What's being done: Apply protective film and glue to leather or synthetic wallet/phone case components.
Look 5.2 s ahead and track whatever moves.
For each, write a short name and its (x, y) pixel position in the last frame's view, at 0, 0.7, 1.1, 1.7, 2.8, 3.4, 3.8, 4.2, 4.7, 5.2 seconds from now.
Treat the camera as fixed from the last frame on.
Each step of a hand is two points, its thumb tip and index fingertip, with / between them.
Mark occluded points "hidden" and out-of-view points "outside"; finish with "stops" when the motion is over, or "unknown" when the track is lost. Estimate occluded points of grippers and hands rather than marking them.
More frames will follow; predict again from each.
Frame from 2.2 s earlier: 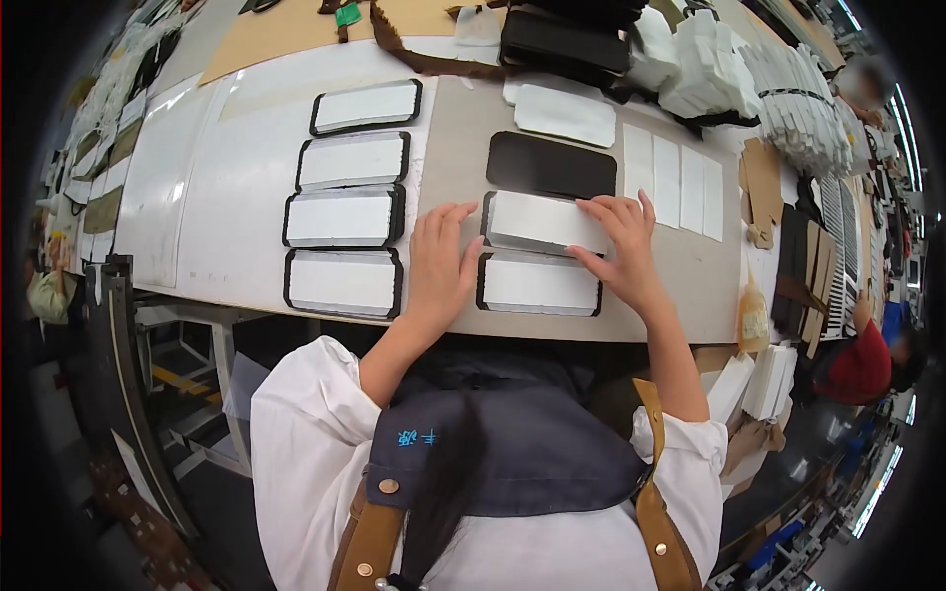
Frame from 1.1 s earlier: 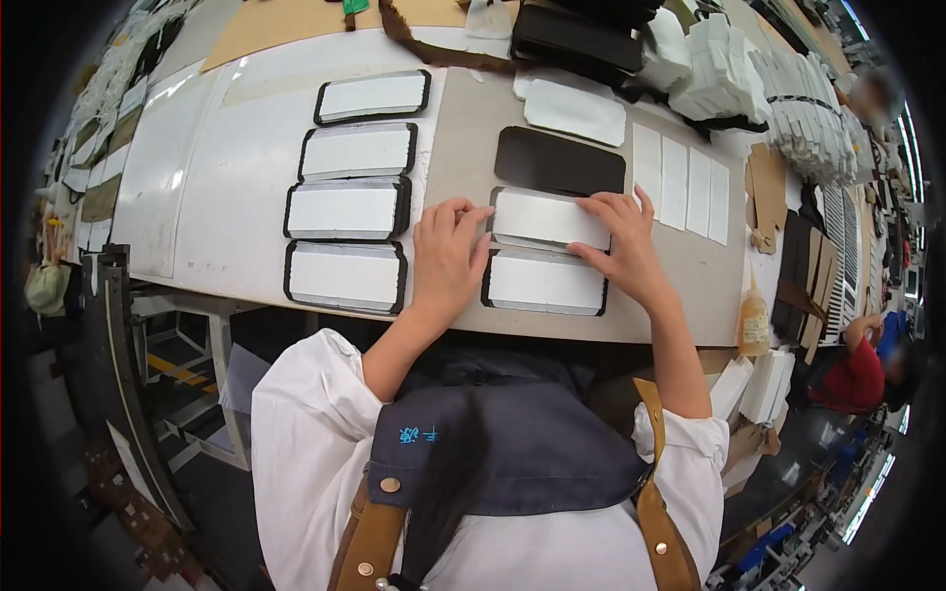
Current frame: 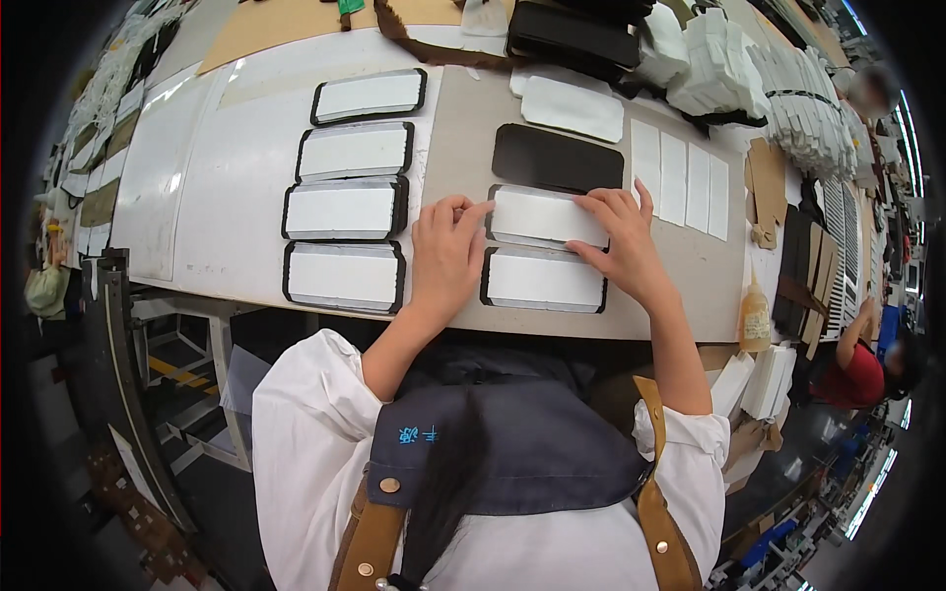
black panel with white insert and film: (548, 217) (548, 218) (549, 219) (548, 221) (547, 220) (547, 217) (552, 221) (553, 151) (393, 82) (373, 96)
black panel with white insert and film: (542, 279) (542, 279) (542, 279) (542, 279) (542, 279) (542, 279) (538, 286) (370, 219) (355, 153) (351, 153)
left hand: (478, 235)/(489, 205) (479, 234)/(490, 203) (481, 234)/(498, 215) (477, 235)/(493, 214) (528, 265)/(508, 195) (493, 239)/(485, 227) (513, 274)/(503, 223) (330, 198)/(324, 172) (315, 149)/(296, 129) (265, 217)/(255, 196)
right hand: (574, 245)/(579, 200) (574, 246)/(579, 202) (586, 237)/(594, 196) (600, 229)/(601, 210) (558, 282)/(579, 212) (615, 203)/(622, 202) (615, 216)/(617, 210) (635, 160)/(636, 153) (459, 63)/(462, 62) (432, 81)/(438, 56)

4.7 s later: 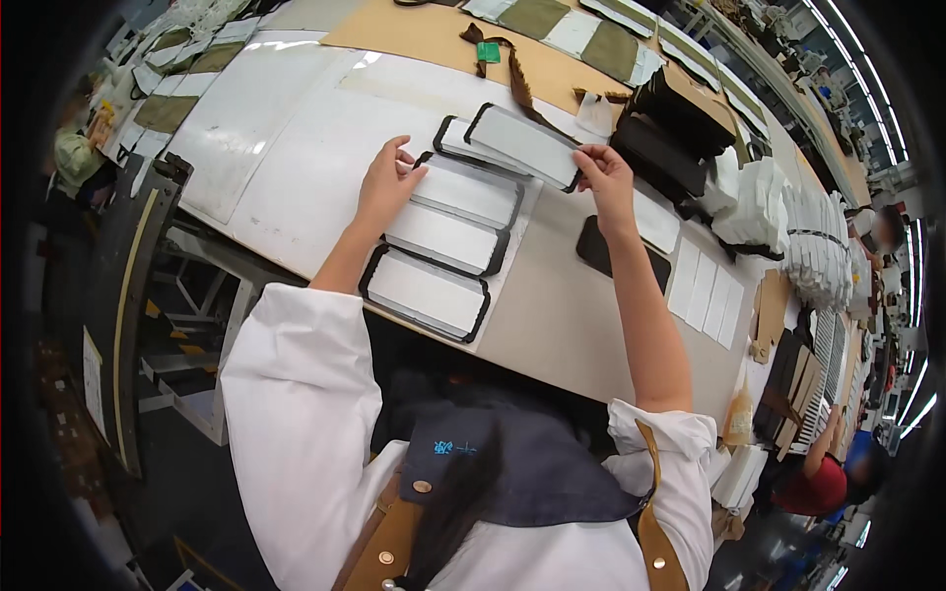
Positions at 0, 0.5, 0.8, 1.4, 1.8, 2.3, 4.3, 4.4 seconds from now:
black panel with white insert and film: (525, 146) (494, 148) stops
black rounded leather panel: hidden hidden hidden (617, 252) (597, 302) stops
black rounded leather panel: hidden hidden hidden hidden hidden (621, 255) (580, 351) (580, 351)
left hand: (423, 170)/(410, 143) (366, 209)/(363, 186) (477, 272)/(488, 261) (548, 325)/(560, 308) (561, 346)/(575, 307) (562, 345)/(575, 309) (540, 315)/(542, 302) (541, 314)/(546, 298)
right hand: (575, 152)/(576, 151) (541, 155)/(552, 136) (601, 245)/(609, 224) (609, 282)/(621, 281) (602, 293)/(610, 289) (602, 265)/(604, 263) (625, 358)/(635, 360) (626, 357)/(638, 357)

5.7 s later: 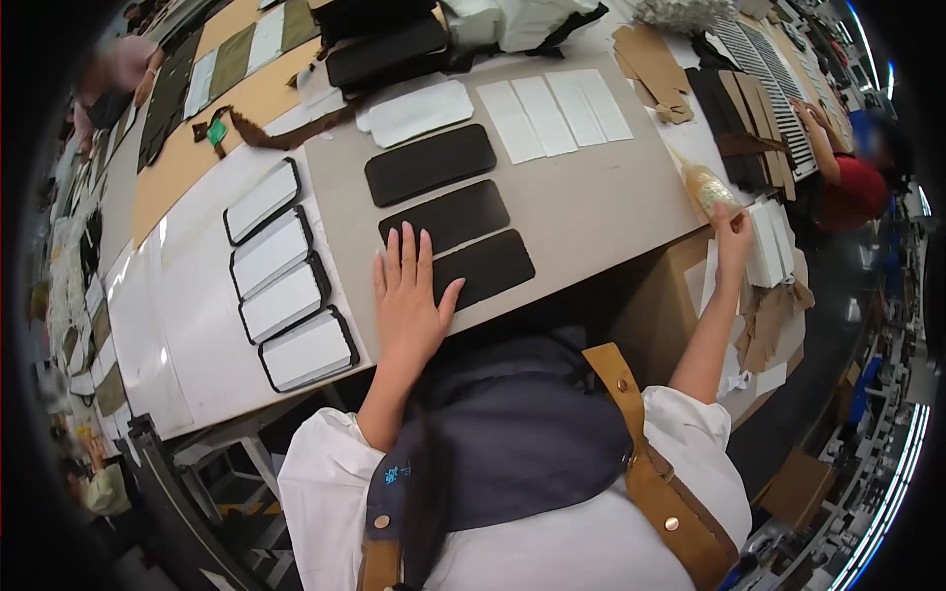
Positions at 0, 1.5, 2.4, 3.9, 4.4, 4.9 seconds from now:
amber glue squeeze bottle: (709, 192) (592, 180) (569, 183) (576, 180) (569, 183) (566, 193)
left hand: (455, 278)/(423, 231) (422, 292)/(407, 254) unknown
right hand: (716, 203)/(729, 202) (622, 181)/(646, 152) (589, 184)/(621, 153) (604, 173)/(626, 150) (593, 179)/(619, 152) (588, 194)/(622, 162)

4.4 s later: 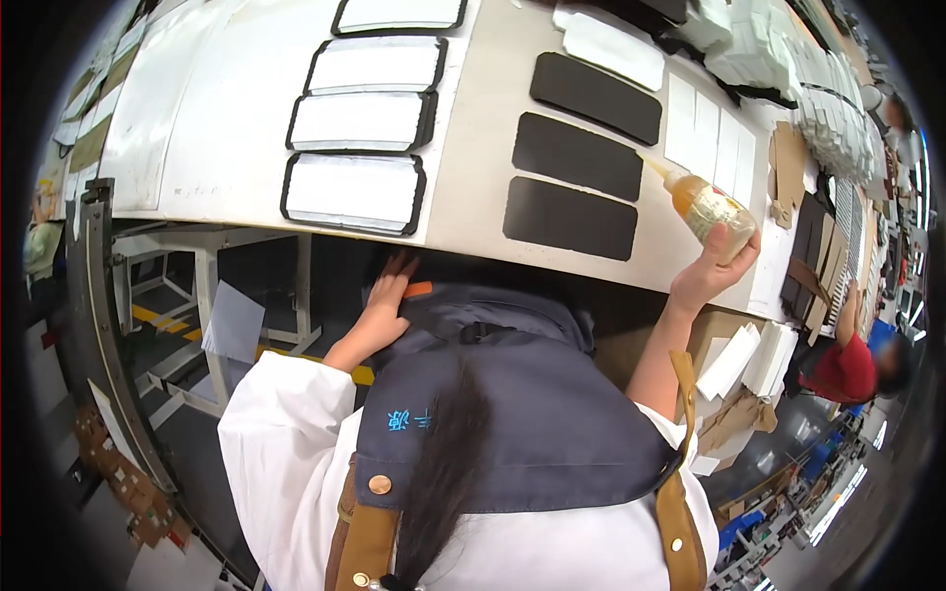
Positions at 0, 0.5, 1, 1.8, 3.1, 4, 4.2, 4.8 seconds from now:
amber glue squeeze bottle: (711, 213) (705, 220) (677, 215) (607, 180) (628, 129) (723, 161) (720, 157) (717, 186)
left hand: (403, 316)/(415, 258) (400, 319)/(395, 265) (400, 319)/(398, 268) (481, 216)/(515, 185) (506, 207)/(511, 169) unknown
right hand: (725, 223)/(747, 217) (716, 232)/(746, 227) (661, 225)/(722, 217) (582, 200)/(661, 165) (656, 135)/(658, 83) (746, 164)/(750, 142) (741, 161)/(747, 141) (741, 187)/(740, 160)

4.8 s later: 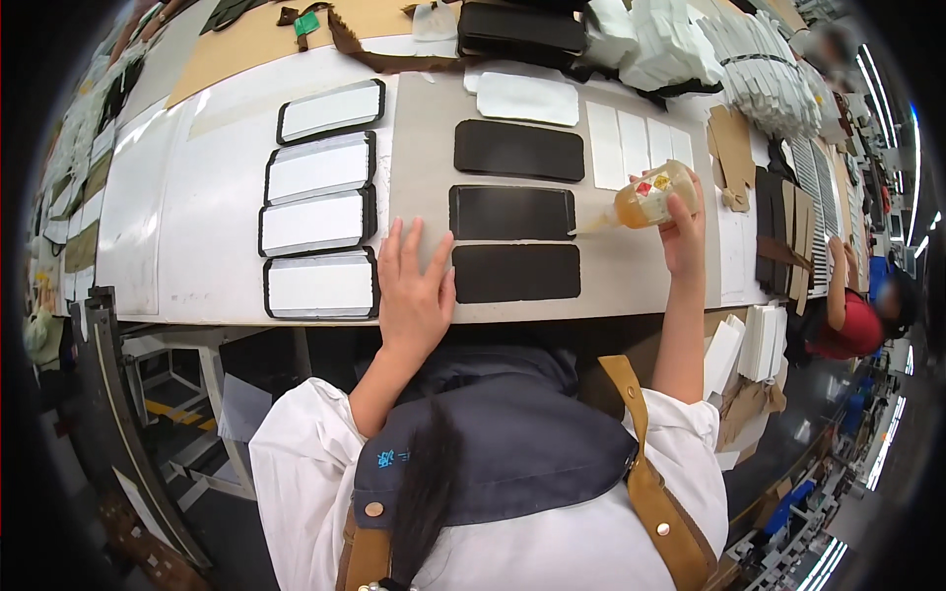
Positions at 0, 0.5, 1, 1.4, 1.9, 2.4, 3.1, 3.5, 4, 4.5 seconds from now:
amber glue squeeze bottle: (652, 198) (655, 275) (628, 296) (584, 298) (528, 297) (651, 297) (611, 305) (568, 304) (565, 237) (553, 201)
right hand: (674, 191)/(671, 164) (671, 288)/(691, 263) (620, 314)/(674, 294) (560, 326)/(633, 293) (503, 329)/(581, 278) (674, 314)/(689, 290) (598, 332)/(655, 294) (544, 341)/(614, 287) (584, 265)/(611, 197) (575, 203)/(580, 156)

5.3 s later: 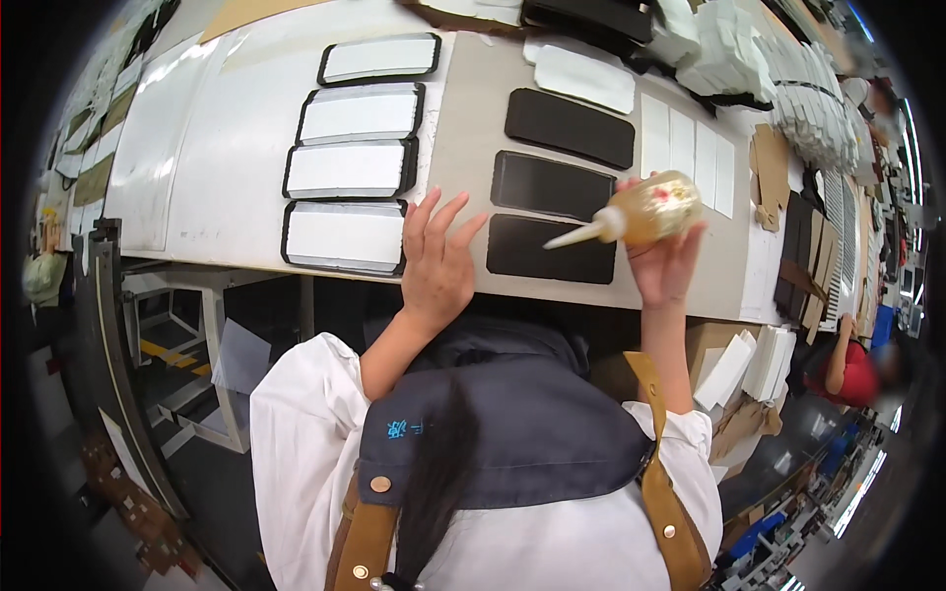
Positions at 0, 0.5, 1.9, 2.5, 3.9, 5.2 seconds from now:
amber glue squeeze bottle: (650, 208) (697, 229) (668, 345) (626, 354) (740, 287) (740, 287)
left hand: (458, 242)/(480, 214) (454, 241)/(475, 216) (452, 235)/(474, 209) (453, 236)/(475, 210) (445, 245)/(475, 217) (535, 80)/(523, 65)
right hand: (699, 218)/(653, 175) (726, 234)/(720, 200) (673, 365)/(698, 342) (603, 377)/(665, 351) (771, 279)/(794, 282) (545, 94)/(563, 79)

